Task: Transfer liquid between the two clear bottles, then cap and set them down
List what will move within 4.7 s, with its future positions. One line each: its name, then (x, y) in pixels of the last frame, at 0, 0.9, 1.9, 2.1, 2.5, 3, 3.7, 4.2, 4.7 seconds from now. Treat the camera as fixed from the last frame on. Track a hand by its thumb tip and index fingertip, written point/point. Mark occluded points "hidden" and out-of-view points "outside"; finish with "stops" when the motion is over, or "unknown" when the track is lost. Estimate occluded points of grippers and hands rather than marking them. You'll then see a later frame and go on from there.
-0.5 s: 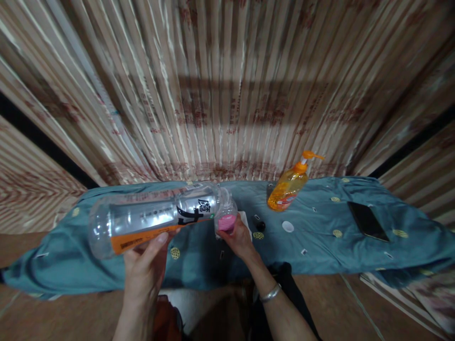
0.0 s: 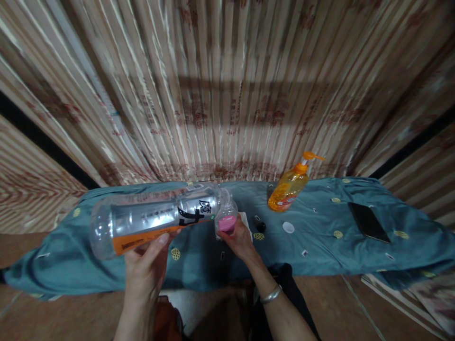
large clear bottle with orange and silver label: (154, 219) (160, 218) (159, 212) (156, 212) (157, 212) (154, 213) (152, 208) (157, 205) (156, 205)
left hand: (169, 232)/(162, 230) (169, 232)/(164, 229) (159, 224)/(154, 220) (156, 226)/(149, 221) (161, 228)/(153, 228) (161, 227)/(152, 226) (162, 220)/(149, 218) (163, 217)/(149, 213) (165, 217)/(152, 214)

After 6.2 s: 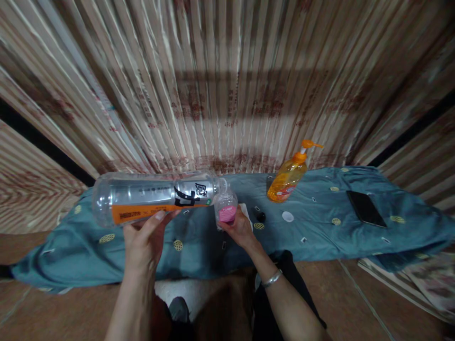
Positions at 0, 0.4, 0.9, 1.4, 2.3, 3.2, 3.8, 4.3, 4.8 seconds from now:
left hand: (167, 210)/(156, 204) (168, 211)/(156, 206) (168, 209)/(156, 206) (169, 210)/(156, 201) (169, 210)/(158, 201) (169, 209)/(157, 199) (171, 209)/(152, 192) (169, 208)/(149, 189) (169, 210)/(146, 185)

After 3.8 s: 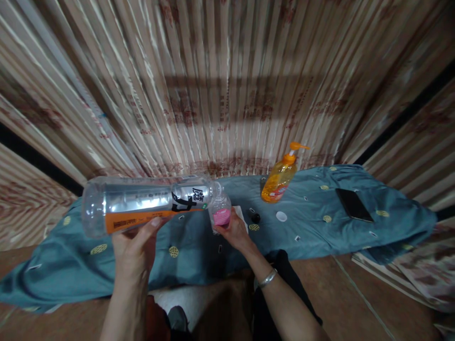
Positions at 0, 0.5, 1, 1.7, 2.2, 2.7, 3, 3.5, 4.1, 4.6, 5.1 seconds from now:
large clear bottle with orange and silver label: (148, 202) (146, 202) (146, 201) (148, 200) (148, 197) (147, 194) (145, 193) (147, 190) stops
left hand: (165, 215)/(145, 200) (162, 215)/(141, 197) (162, 217)/(138, 193) (162, 214)/(147, 200) (160, 211)/(142, 192) (160, 208)/(140, 186) (159, 207)/(140, 188) (158, 205)/(145, 194) (161, 206)/(145, 194) (159, 205)/(137, 185) (161, 205)/(139, 183)

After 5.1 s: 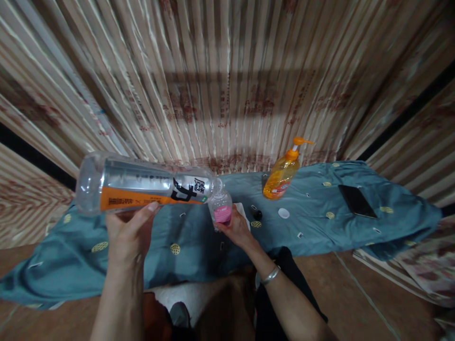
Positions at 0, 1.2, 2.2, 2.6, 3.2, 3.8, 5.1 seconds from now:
large clear bottle with orange and silver label: (146, 185) (144, 184) (144, 181) (145, 180) (144, 178) (146, 175) (145, 166)
left hand: (162, 201)/(138, 179) (161, 201)/(139, 180) (162, 198)/(143, 181) (164, 198)/(146, 185) (166, 197)/(151, 192) (167, 196)/(150, 193) (174, 190)/(151, 181)

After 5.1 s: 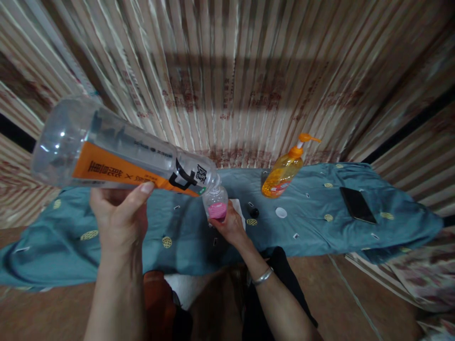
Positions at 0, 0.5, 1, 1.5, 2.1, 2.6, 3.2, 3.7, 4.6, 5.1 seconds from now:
large clear bottle with orange and silver label: (127, 153) (126, 152) (130, 151) (134, 150) (140, 149) (145, 147) (141, 183) (165, 197) (146, 203) (142, 200)
left hand: (160, 183)/(134, 171) (162, 180)/(132, 162) (162, 178)/(129, 155) (166, 179)/(134, 165) (164, 173)/(130, 153) (169, 174)/(134, 154) (140, 195)/(130, 191) (155, 210)/(166, 201) (145, 214)/(159, 203) (206, 217)/(191, 198)
right hand: (210, 219)/(222, 198) (210, 219)/(222, 198) (210, 219)/(221, 198) (210, 219)/(222, 197) (210, 219)/(222, 198) (210, 219)/(222, 198) (210, 219)/(221, 198) (211, 219)/(220, 200) (212, 219)/(221, 202) (218, 224)/(225, 198)

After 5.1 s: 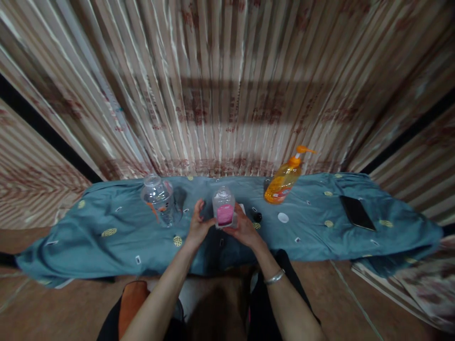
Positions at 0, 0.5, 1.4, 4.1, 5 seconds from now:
small clear bottle with pink label: (224, 207) (220, 207) (213, 207) (210, 209) (201, 211)
white paper tissue: (240, 210) (238, 214) (220, 207) (208, 193) (211, 249)
right hand: (225, 226)/(231, 202) (239, 222)/(242, 206) (223, 209)/(224, 192) (220, 196)/(209, 196) (219, 229)/(215, 234)

